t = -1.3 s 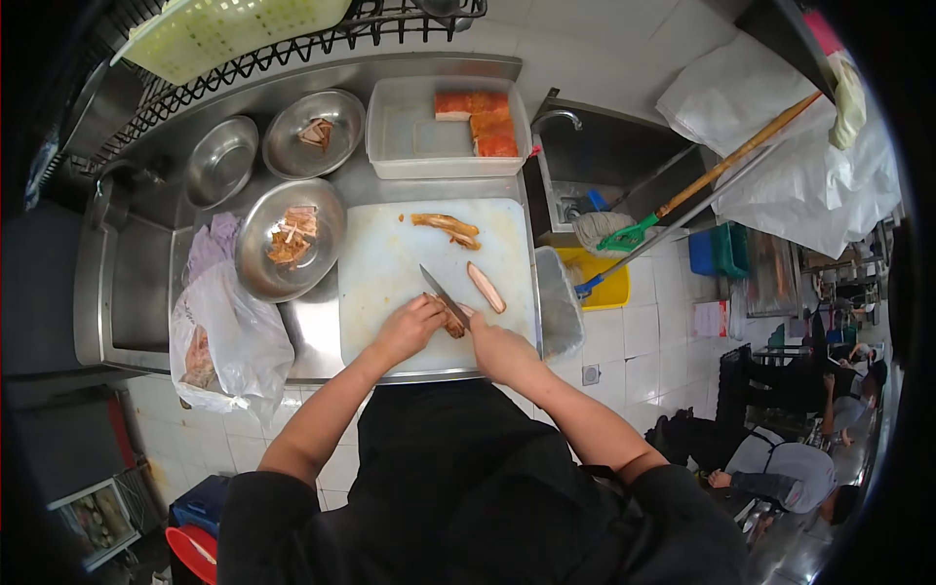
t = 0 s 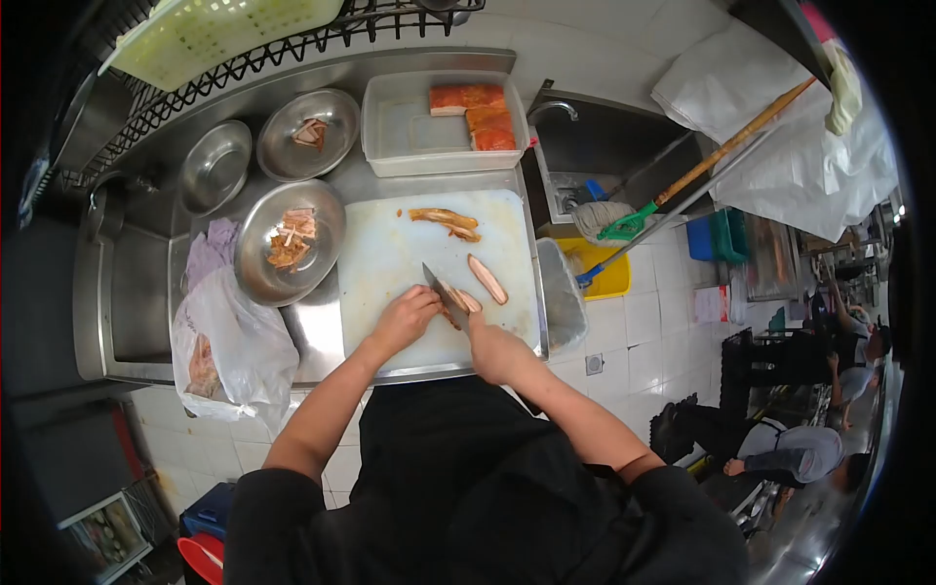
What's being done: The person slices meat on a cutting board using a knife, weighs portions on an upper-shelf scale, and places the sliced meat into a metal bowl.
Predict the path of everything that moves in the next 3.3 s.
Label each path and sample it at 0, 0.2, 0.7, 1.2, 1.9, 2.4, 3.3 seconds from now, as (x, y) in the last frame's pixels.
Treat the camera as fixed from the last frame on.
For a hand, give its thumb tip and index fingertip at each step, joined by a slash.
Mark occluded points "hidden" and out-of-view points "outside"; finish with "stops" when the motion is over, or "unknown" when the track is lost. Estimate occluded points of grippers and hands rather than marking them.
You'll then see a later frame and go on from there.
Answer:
kitchen knife: (448, 298) (440, 292) (453, 282) (487, 321) (416, 281) (525, 286) (507, 255)
browned meat portion, in slices: (458, 307) (457, 301) (446, 305) (458, 297) (286, 227) (288, 247) (288, 247)
pale pink meat strip: (487, 279) (487, 279) (487, 279) (487, 279) (487, 279) (489, 282) (453, 312)
left hand: (430, 309)/(439, 305) (430, 308)/(437, 304) (430, 309)/(435, 306) (473, 295)/(436, 269) (292, 211)/(282, 201) (472, 271)/(483, 261) (438, 324)/(437, 311)
right hand: (480, 337)/(480, 322) (470, 338)/(470, 324) (469, 318)/(474, 301) (494, 343)/(497, 338) (444, 317)/(452, 307) (531, 325)/(540, 322) (522, 289)/(529, 284)

